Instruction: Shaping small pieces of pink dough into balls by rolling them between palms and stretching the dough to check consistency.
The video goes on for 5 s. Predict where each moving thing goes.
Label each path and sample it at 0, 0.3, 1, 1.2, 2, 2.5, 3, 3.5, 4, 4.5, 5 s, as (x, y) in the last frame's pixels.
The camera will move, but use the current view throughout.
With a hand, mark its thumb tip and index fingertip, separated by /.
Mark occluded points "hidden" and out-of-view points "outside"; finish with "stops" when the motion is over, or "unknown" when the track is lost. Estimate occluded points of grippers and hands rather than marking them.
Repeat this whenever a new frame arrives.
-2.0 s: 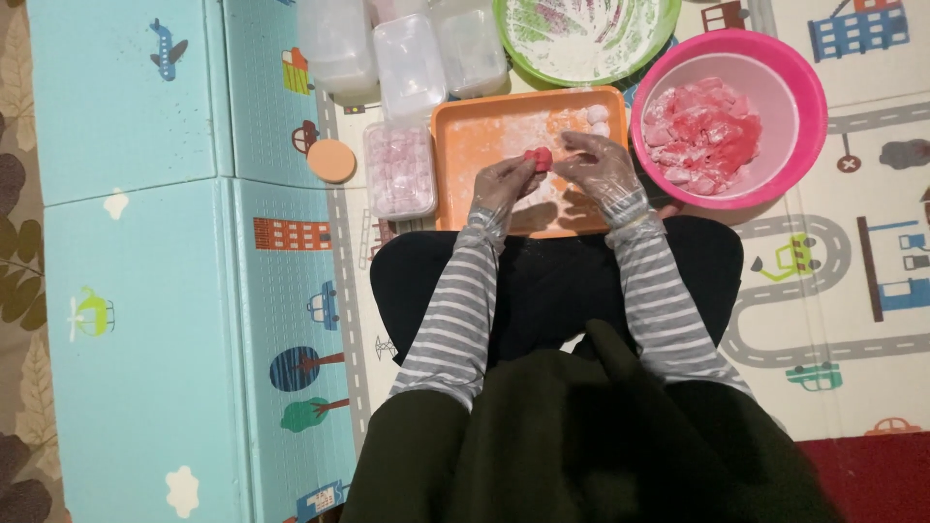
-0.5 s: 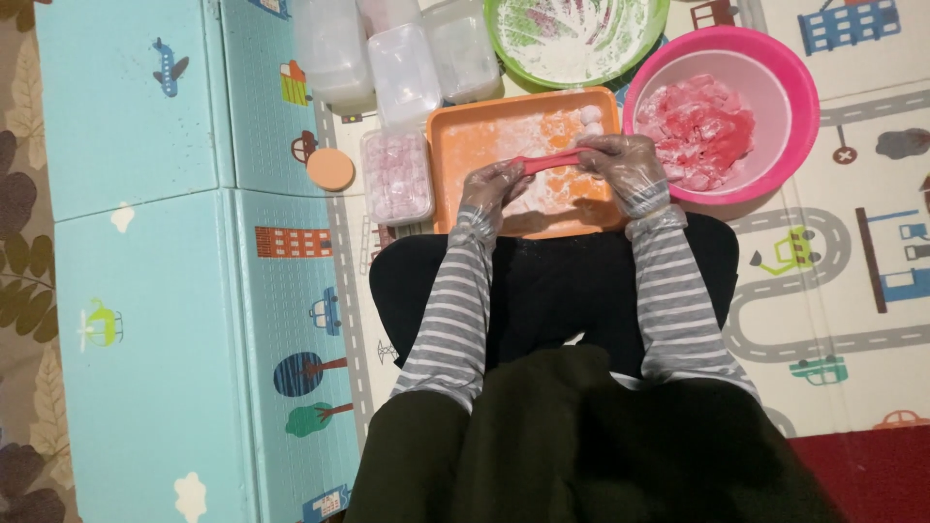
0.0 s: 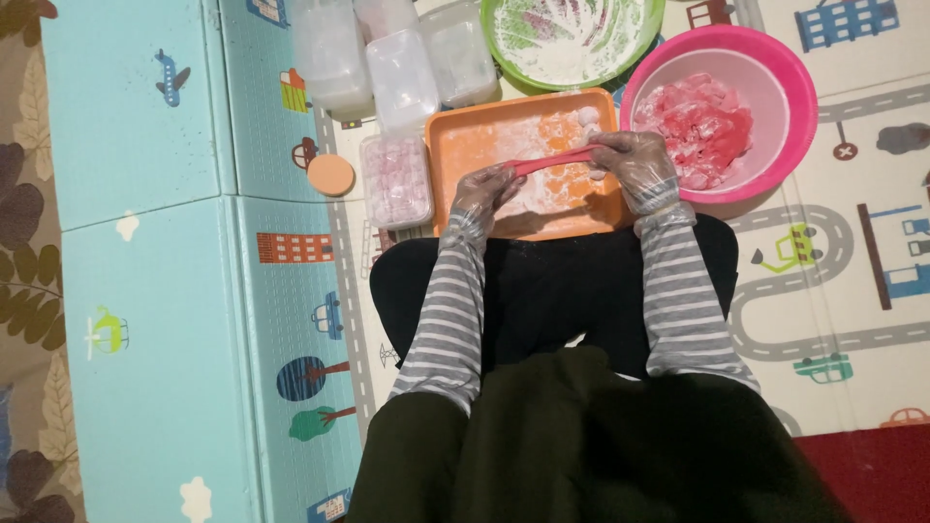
small piece of pink dough: (552, 160) (552, 157) (542, 171) (541, 172) (555, 166) (557, 165) (538, 161) (544, 174) (561, 175) (566, 173) (559, 162)
left hand: (516, 169)/(511, 162) (529, 162)/(529, 159) (540, 170)/(533, 163) (541, 175)/(533, 164) (535, 163)/(531, 162) (526, 164)/(522, 162) (548, 162)/(535, 154) (545, 175)/(534, 167) (538, 174)/(533, 171) (531, 175)/(528, 172) (535, 168)/(532, 163)
right hand: (588, 147)/(592, 126) (566, 156)/(564, 136) (527, 187)/(529, 157) (528, 183)/(531, 165) (574, 161)/(577, 144) (587, 155)/(591, 137) (557, 187)/(548, 143) (540, 182)/(542, 160) (572, 177)/(573, 152) (602, 169)/(602, 147) (572, 170)/(575, 146)

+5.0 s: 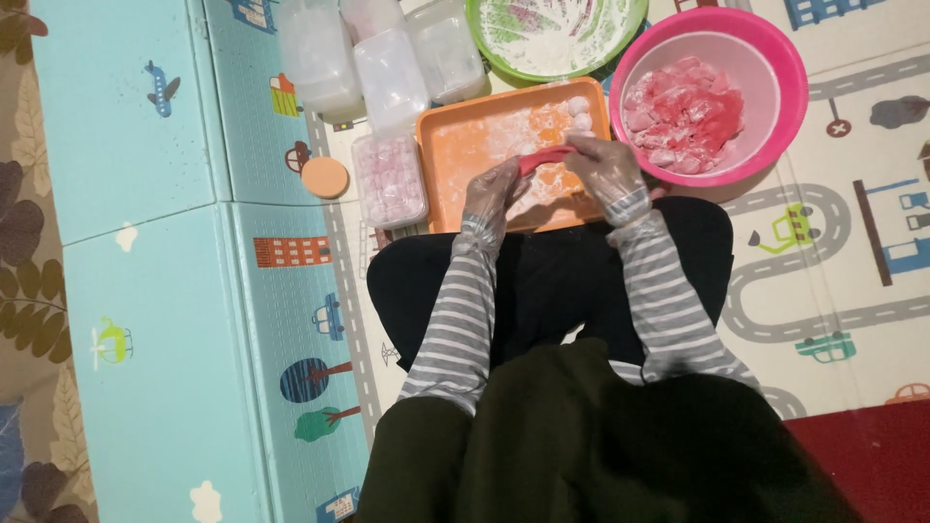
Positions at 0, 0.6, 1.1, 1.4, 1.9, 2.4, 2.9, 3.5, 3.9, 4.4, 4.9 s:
small piece of pink dough: (545, 155) (536, 163) (530, 165) (535, 166) (540, 163) (529, 167) (534, 169) (551, 163) (542, 158) (542, 168) (540, 175)
right hand: (558, 163)/(560, 139) (525, 177)/(534, 143) (534, 164)/(538, 143) (553, 158)/(556, 136) (556, 149)/(558, 138) (527, 172)/(541, 136) (534, 172)/(540, 149) (578, 164)/(580, 139) (552, 169)/(550, 140) (526, 183)/(532, 145) (550, 168)/(551, 152)

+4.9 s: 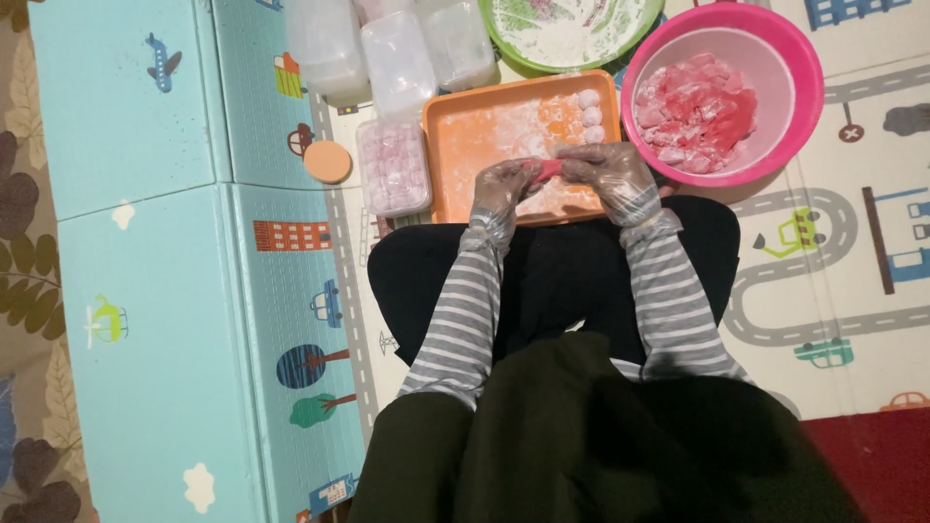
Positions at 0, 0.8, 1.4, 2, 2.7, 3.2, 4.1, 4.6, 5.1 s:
small piece of pink dough: (548, 169) (547, 159) (547, 154) (534, 160) (535, 174) (541, 170) (545, 166) (528, 161) (537, 167)
left hand: (536, 162)/(532, 158) (521, 148)/(532, 155) (542, 151)/(536, 147) (543, 163)/(536, 150) (536, 171)/(532, 162) (526, 169)/(521, 162) (522, 167)/(517, 159) (540, 163)/(528, 152) (533, 169)/(529, 155)
right hand: (559, 162)/(560, 146) (570, 157)/(563, 136) (555, 166)/(553, 119) (540, 162)/(550, 133) (527, 173)/(533, 149) (554, 165)/(560, 152) (567, 158)/(571, 142) (538, 184)/(533, 138) (525, 172)/(534, 148)

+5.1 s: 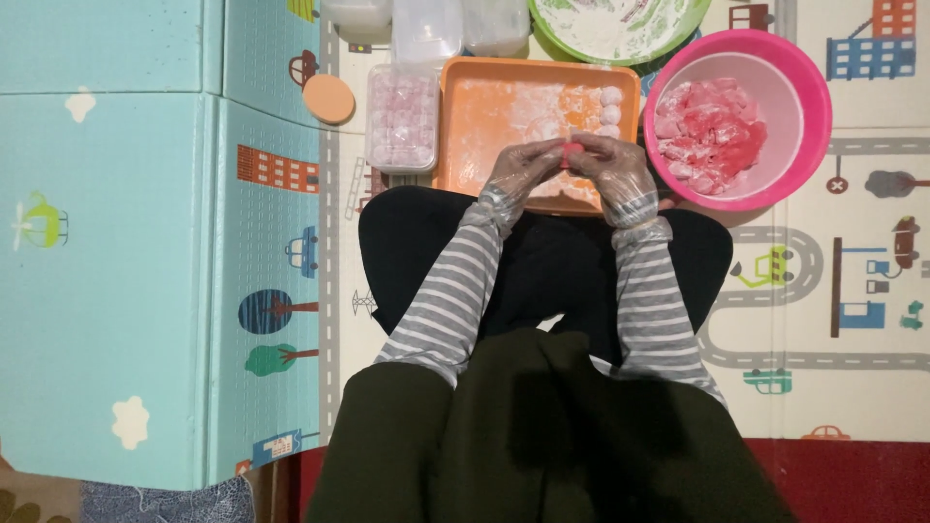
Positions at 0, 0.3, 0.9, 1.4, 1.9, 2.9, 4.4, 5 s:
small piece of pink dough: (571, 151) (566, 155) (581, 153) (585, 151) (590, 150) (571, 151) (591, 152) (571, 145)
right hand: (560, 153)/(573, 131) (564, 156)/(574, 136) (600, 149)/(605, 132) (615, 149)/(620, 130) (620, 148)/(623, 128) (567, 159)/(576, 133) (621, 149)/(630, 131) (587, 155)/(597, 122)

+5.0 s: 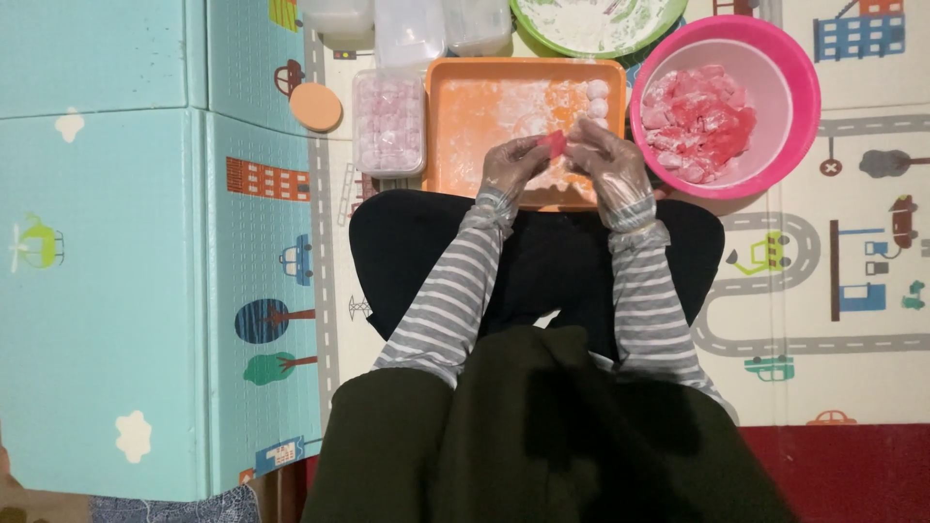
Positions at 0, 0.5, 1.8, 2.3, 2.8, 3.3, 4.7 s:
small piece of pink dough: (554, 144) (548, 154) (563, 145) (559, 147) (547, 151) (535, 156) (537, 180)
left hand: (551, 147)/(542, 138) (554, 155)/(547, 145) (556, 144)/(549, 140) (548, 140)/(555, 139) (464, 146)/(543, 135) (468, 148)/(551, 127) (453, 150)/(543, 125)
right hand: (569, 154)/(578, 120) (551, 155)/(560, 135) (575, 154)/(568, 118) (549, 156)/(560, 123) (513, 211)/(512, 176) (521, 173)/(536, 127) (555, 197)/(573, 139)

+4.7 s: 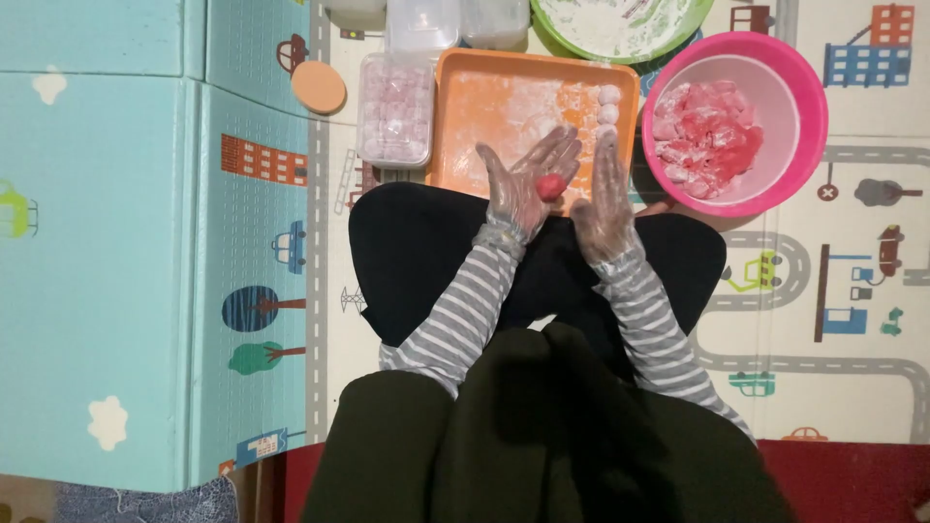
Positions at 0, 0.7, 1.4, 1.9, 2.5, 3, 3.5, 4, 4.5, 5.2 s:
small piece of pink dough: (549, 186) (531, 174) (542, 164) (549, 158) (547, 164) (546, 169) (542, 170) stops
left hand: (467, 148)/(560, 129) (479, 148)/(545, 124) (490, 135)/(559, 116) (464, 135)/(555, 111) (488, 133)/(563, 115) (470, 130)/(554, 110) (483, 125)/(560, 109) (468, 131)/(555, 112) (491, 137)/(576, 119) (472, 135)/(556, 115)
right hand: (570, 205)/(593, 148) (516, 206)/(537, 135) (501, 227)/(515, 151) (534, 193)/(560, 126) (494, 147)/(551, 114) (526, 247)/(552, 166) (517, 203)/(545, 132) (541, 243)/(551, 173) (497, 226)/(508, 138) (520, 243)/(548, 167)

